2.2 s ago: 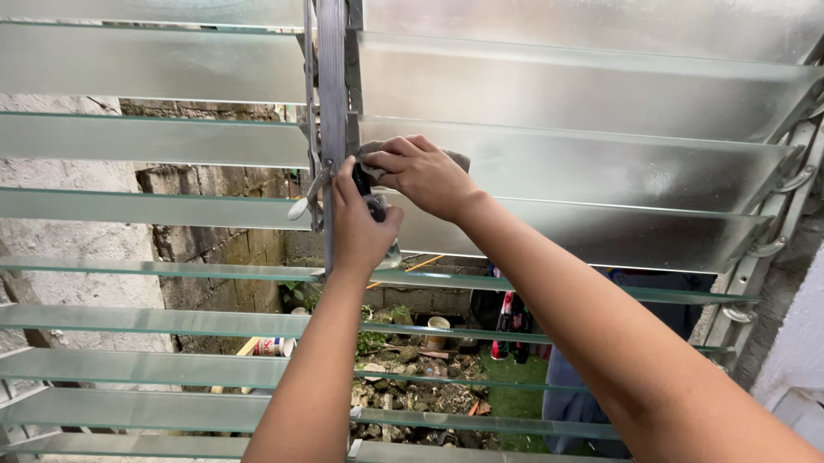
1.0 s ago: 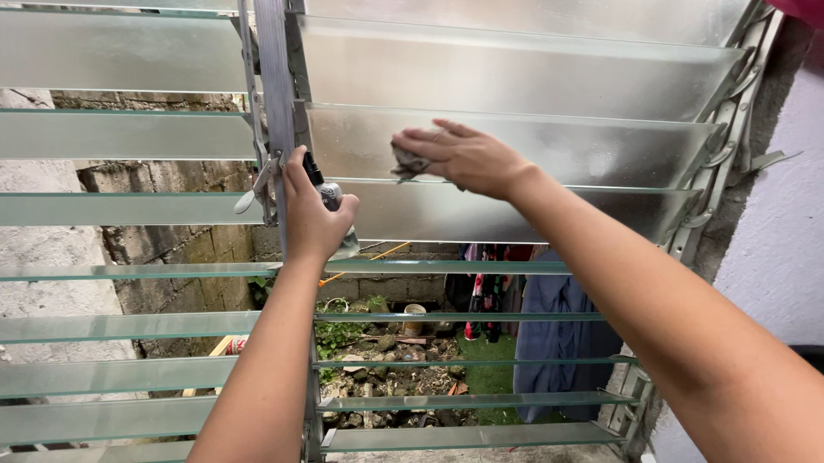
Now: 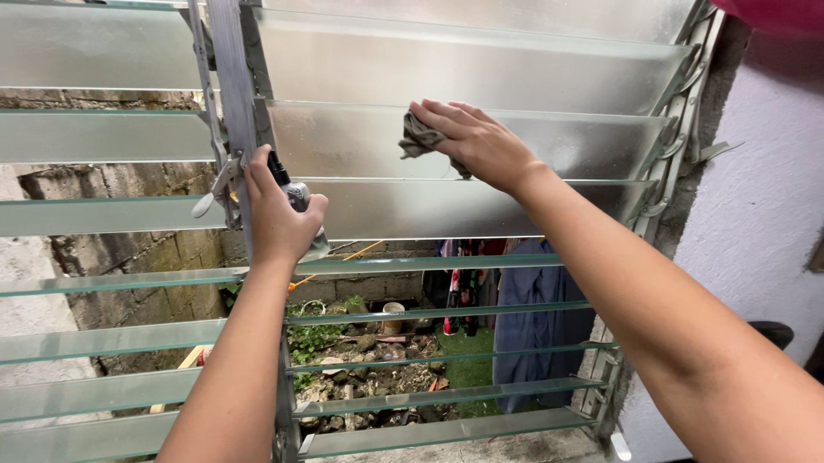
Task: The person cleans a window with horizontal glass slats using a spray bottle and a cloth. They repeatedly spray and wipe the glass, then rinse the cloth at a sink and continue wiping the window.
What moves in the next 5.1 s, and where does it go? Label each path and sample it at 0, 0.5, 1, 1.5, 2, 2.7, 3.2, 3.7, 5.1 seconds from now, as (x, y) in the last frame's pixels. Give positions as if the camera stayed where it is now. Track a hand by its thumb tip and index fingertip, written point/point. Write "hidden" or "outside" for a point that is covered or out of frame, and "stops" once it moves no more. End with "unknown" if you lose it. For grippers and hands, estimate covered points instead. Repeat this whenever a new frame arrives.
gray cleaning cloth: (426, 138) (408, 163) (507, 113) (458, 147) (498, 157) (428, 160) (506, 168) (483, 129) (566, 165)
right hand: (445, 148)/(429, 144) (415, 179)/(397, 181) (506, 125)/(486, 127) (456, 163)/(444, 158) (480, 164)/(484, 159) (450, 170)/(425, 161) (518, 168)/(501, 168) (499, 125)/(483, 94) (574, 159)/(606, 152)

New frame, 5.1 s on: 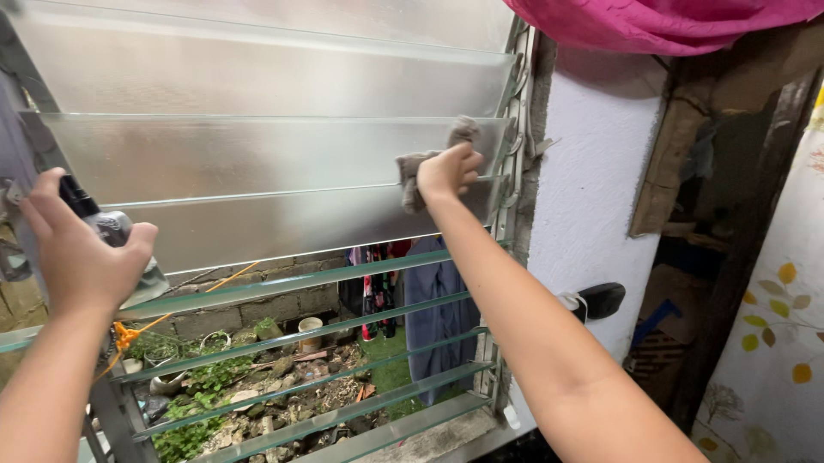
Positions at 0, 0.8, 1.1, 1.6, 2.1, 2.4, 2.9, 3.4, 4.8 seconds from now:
small clear spray bottle with black nozzle: (115, 235) (115, 234) (111, 242) (112, 235) (108, 233) (106, 235) (107, 235) (117, 240) outside
gray cleaning cloth: (431, 165) (398, 134) (429, 136) (432, 155) (351, 170) (429, 170) (466, 151) (329, 153) outside
left hand: (145, 228)/(63, 183) (142, 231)/(62, 186) (138, 233)/(54, 187) (138, 231)/(61, 185) (136, 230)/(52, 178) (136, 229)/(49, 178) (138, 229)/(50, 179) (147, 233)/(62, 174) outside
right hand: (436, 159)/(463, 150) (393, 159)/(410, 126) (435, 146)/(453, 123) (429, 171)/(440, 142) (363, 175)/(355, 159) (436, 171)/(429, 166) (477, 160)/(476, 141) (327, 146)/(337, 120) outside/(339, 461)

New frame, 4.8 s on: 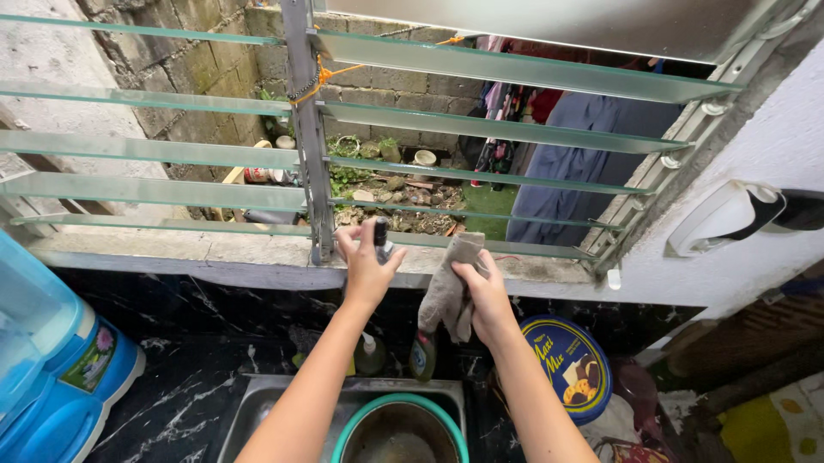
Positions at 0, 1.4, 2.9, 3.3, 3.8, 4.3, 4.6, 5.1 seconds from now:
small clear spray bottle with black nozzle: (382, 242) (347, 242) (339, 245) (339, 249) (344, 249) (522, 307) (565, 343) (562, 334)
gray cleaning cloth: (449, 288) (402, 303) (406, 320) (403, 323) (405, 326) (518, 375) (566, 395) (534, 372)
left hand: (404, 251)/(375, 223) (364, 254)/(338, 221) (351, 250)/(328, 235) (354, 255)/(321, 236) (354, 247)/(339, 231) (523, 319)/(520, 295) (559, 356)/(565, 331) (528, 334)/(513, 312)
right hand: (456, 265)/(457, 249) (408, 287)/(409, 277) (412, 303)/(413, 295) (406, 307)/(408, 295) (409, 308)/(411, 295) (532, 359)/(540, 347) (571, 384)/(581, 375) (541, 362)/(559, 355)

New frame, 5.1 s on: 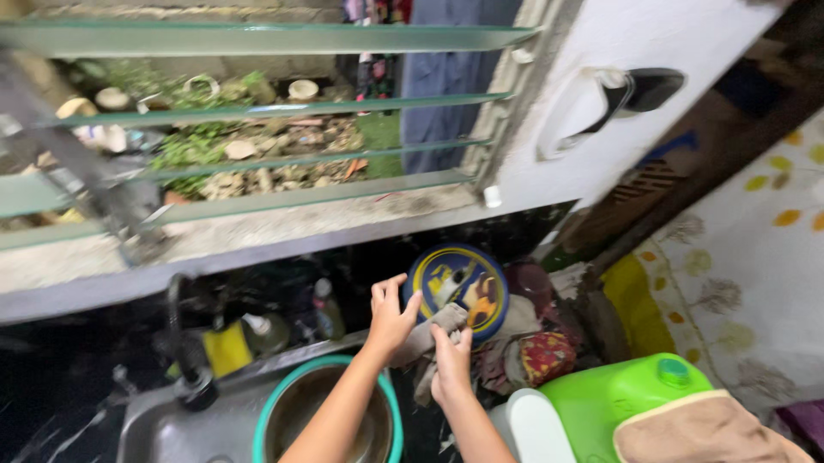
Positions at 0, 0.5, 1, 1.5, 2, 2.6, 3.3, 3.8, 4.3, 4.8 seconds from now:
gray cleaning cloth: (430, 337) (335, 355) (249, 403) (222, 423) (232, 414) (230, 409) (227, 429) (222, 414) (215, 420) (221, 425)
black faucet handle: hidden hidden (280, 291) (228, 315) (231, 312) (194, 327) stops
left hand: (419, 299)/(403, 279) (326, 336)/(328, 329) (211, 388)/(241, 378) (176, 421)/(215, 405) (190, 416)/(222, 397) (220, 401)/(203, 412) (200, 407)/(219, 409) (194, 401)/(209, 402) (189, 399)/(188, 411) (163, 430)/(172, 437)
right hand: (435, 325)/(452, 313) (356, 308)/(346, 314) (290, 276)/(283, 285) (228, 308)/(237, 318) (226, 309)/(253, 305) (225, 408)/(237, 395) (216, 414)/(212, 403) (211, 412)/(219, 392) (220, 403)/(219, 392) (256, 372)/(260, 374)

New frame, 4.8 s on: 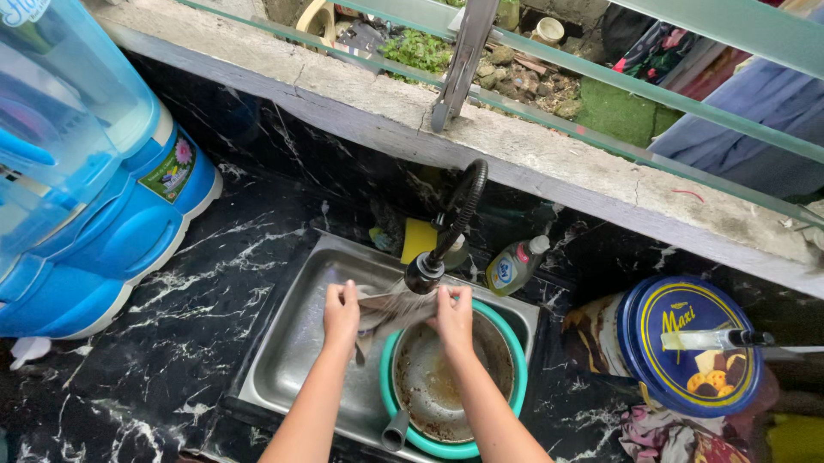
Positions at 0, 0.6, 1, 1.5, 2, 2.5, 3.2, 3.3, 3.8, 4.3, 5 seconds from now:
gray cleaning cloth: (393, 311) (395, 315) (395, 313) (380, 322) (397, 302) (385, 286) (414, 306) (411, 307) (395, 298) (398, 303) (391, 302)
left hand: (351, 286)/(351, 295) (402, 334)/(383, 303) (385, 301)/(396, 298) (362, 298)/(386, 304) (391, 276)/(399, 270) (365, 261)/(367, 257) (406, 279)/(411, 278) (407, 278)/(412, 280) (385, 271)/(379, 261) (397, 290)/(390, 281) (316, 307)/(303, 301)
right hand: (442, 287)/(442, 291) (420, 301)/(404, 300) (423, 303)/(411, 301) (382, 308)/(391, 300) (401, 278)/(390, 286) (402, 266)/(393, 260) (432, 292)/(421, 293) (423, 288)/(410, 287) (409, 288)/(391, 289) (432, 287)/(431, 293) (462, 280)/(451, 281)

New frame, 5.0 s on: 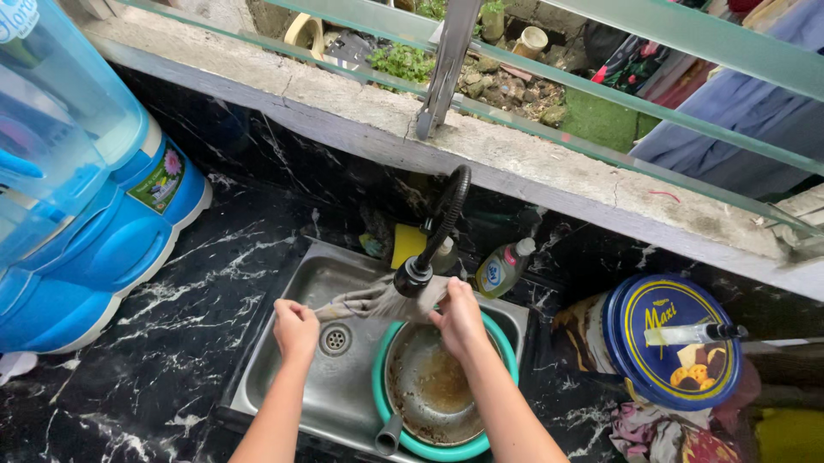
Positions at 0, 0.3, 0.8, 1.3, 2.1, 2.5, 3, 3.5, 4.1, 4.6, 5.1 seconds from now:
gray cleaning cloth: (384, 302) (385, 317) (380, 314) (392, 313) (390, 304) (382, 303) (400, 303) (390, 299) (398, 315) (391, 309) (358, 311)
left hand: (309, 309)/(296, 303) (387, 349)/(373, 314) (369, 302)/(382, 297) (346, 330)/(348, 320) (369, 259)/(387, 281) (355, 257)/(365, 276) (386, 279)/(400, 283) (380, 265)/(388, 282) (373, 267)/(389, 295) (353, 273)/(369, 289) (343, 266)/(359, 296)
right hand: (454, 279)/(443, 280) (411, 298)/(393, 297) (441, 301)/(433, 304) (408, 300)/(404, 294) (393, 282)/(380, 279) (388, 278)/(381, 282) (388, 307)/(406, 287) (390, 286)/(378, 291) (418, 217)/(427, 230) (426, 224)/(405, 230) (368, 299)/(348, 293)

